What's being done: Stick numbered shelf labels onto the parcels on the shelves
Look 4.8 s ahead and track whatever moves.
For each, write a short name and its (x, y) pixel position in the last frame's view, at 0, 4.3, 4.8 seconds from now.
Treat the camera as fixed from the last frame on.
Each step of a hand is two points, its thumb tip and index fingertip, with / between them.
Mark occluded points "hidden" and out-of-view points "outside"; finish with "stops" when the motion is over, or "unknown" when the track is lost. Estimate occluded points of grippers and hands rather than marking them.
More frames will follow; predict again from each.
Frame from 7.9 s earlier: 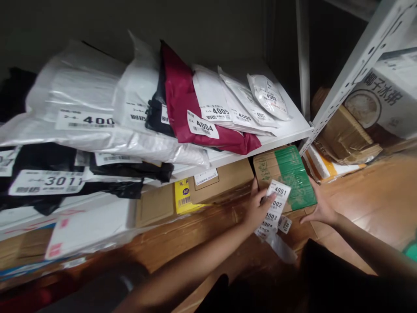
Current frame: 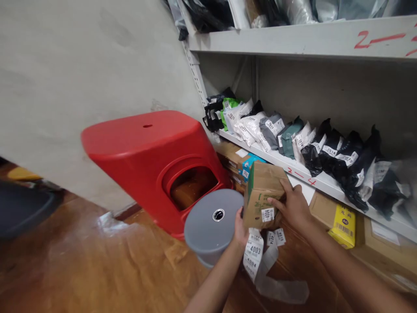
cardboard box with green tape: (264, 195) outside outside
long strip of numbered labels: (255, 256) (336, 270) outside
left hand: (247, 204)/(259, 203) outside outside
right hand: (270, 198)/(279, 180) outside outside

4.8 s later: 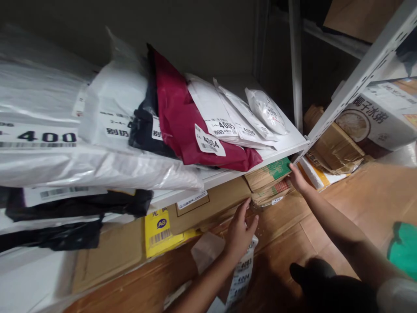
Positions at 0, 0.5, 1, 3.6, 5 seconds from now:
long strip of numbered labels: (240, 274) (267, 245) (280, 261) hidden hidden
left hand: (254, 217)/(250, 200) (265, 206)/(259, 191) (290, 225)/(289, 206) unknown
right hand: (289, 164)/(279, 161) (287, 165)/(279, 161) (297, 175)/(291, 175) unknown

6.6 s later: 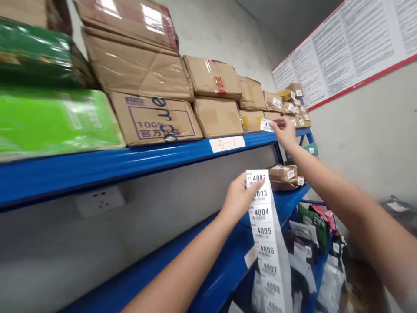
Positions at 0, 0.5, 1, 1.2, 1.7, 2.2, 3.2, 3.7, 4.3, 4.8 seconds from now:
long strip of numbered labels: (267, 242) (247, 206) (268, 181) (279, 169) (275, 161) (276, 161) (245, 175) (234, 195) (219, 222) (237, 202)
white label 4001: (268, 125) (250, 123) stops
white label 4002: (257, 178) (240, 161) (256, 145) (264, 137) (258, 112) (251, 98) (252, 102) stops
white label 4003: (259, 195) (240, 174) (259, 156) (268, 145) (261, 120) (262, 132) (227, 128) (225, 126) stops
white label 4004: (261, 213) (244, 188) (262, 168) (270, 156) (263, 128) (265, 142) (233, 139) (217, 147) (197, 155) (215, 82)
white label 4005: (264, 232) (246, 201) (266, 179) (274, 166) (267, 140) (270, 151) (238, 152) (222, 161) (203, 173) (217, 150)
white label 4006: (267, 251) (246, 211) (270, 187) (280, 173) (272, 151) (276, 159) (243, 163) (227, 176) (209, 190) (223, 165)
white label 4007: (269, 270) (247, 221) (273, 195) (284, 179) (276, 160) (280, 167) (248, 174) (233, 189) (214, 206) (229, 181)
white label 4008: (272, 289) (248, 229) (276, 202) (288, 185) (280, 168) (285, 172) (253, 184) (238, 201) (219, 222) (235, 196)
white label 4009: (275, 308) (248, 238) (268, 203) (274, 192) (284, 175) (288, 178) (258, 194) (243, 212) (225, 236) (241, 211)
white label 4010: hidden hidden hidden hidden (288, 181) hidden hidden hidden (230, 250) (246, 225)
left hand: (267, 184)/(263, 184) (242, 156)/(244, 158) (255, 142)/(255, 146) (264, 134)/(262, 138) (260, 114)/(256, 120) (259, 135)/(260, 144) (231, 141)/(226, 143) unknown
right hand: (274, 126)/(276, 125) (244, 133)/(247, 126) (254, 140)/(252, 139) (265, 134)/(262, 131) (254, 103)/(255, 105) (245, 96)/(251, 89) (226, 123)/(227, 122) unknown

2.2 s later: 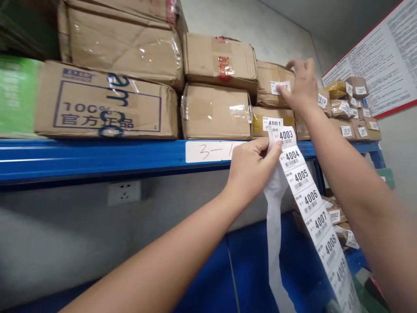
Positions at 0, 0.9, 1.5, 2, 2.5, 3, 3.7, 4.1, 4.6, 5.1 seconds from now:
long strip of numbered labels: (309, 204) (239, 219) (191, 274) outside outside outside (97, 309) hidden outside (51, 295)
white label 4003: (284, 136) (220, 124) (218, 121) (216, 118) stops
white label 4004: (291, 157) (226, 146) (187, 157) (136, 170) (222, 58) stops
white label 4005: (300, 177) (234, 170) (197, 186) (150, 206) (172, 165) (105, 152) (91, 124) (108, 109) (109, 111) (111, 114)
white label 4006: (309, 199) (239, 194) (200, 216) (150, 244) (180, 200) (116, 193) (104, 155) (6, 166) (45, 109) (143, 57)
white label 4007: (319, 222) (236, 225) (185, 261) (113, 312) (157, 253) (66, 256) (68, 202) outside (22, 150) (49, 140)
white label 4008: (330, 244) (239, 256) (178, 310) outside outside outside (59, 256) hidden (33, 195) (41, 186)
white label 4009: (339, 272) (246, 290) outside outside outside outside outside hidden (53, 243) (67, 225)
white label 4010: hidden hidden hidden hidden hidden hidden outside hidden outside (58, 277)
left hand: (280, 143)/(280, 160) (220, 149)/(215, 152) unknown
right hand: (275, 87)/(284, 77) (226, 119)/(226, 117) unknown

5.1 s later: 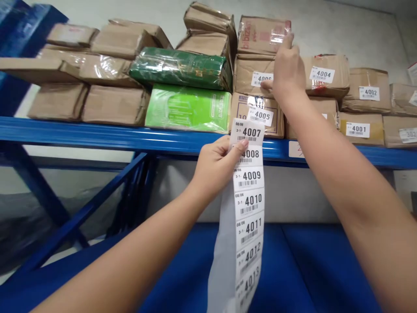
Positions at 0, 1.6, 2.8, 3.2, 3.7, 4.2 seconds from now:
long strip of numbered labels: (248, 209) (187, 201) (137, 253) (154, 269) (70, 247) (96, 236)
white label 4007: (249, 133) hidden (261, 37) stops
white label 4008: (248, 156) (211, 149) (181, 148) (195, 120) (164, 116) (164, 116)
white label 4009: (249, 177) (229, 174) (189, 175) (206, 171) (160, 140) (169, 42)
white label 4010: (249, 202) (194, 190) (162, 203) (179, 195) (125, 164) (139, 139)
left hand: (250, 144)/(244, 162) (198, 164)/(176, 186) (174, 143)/(171, 167) (177, 183)/(186, 183) (120, 138)/(139, 147) (135, 137)/(141, 151)

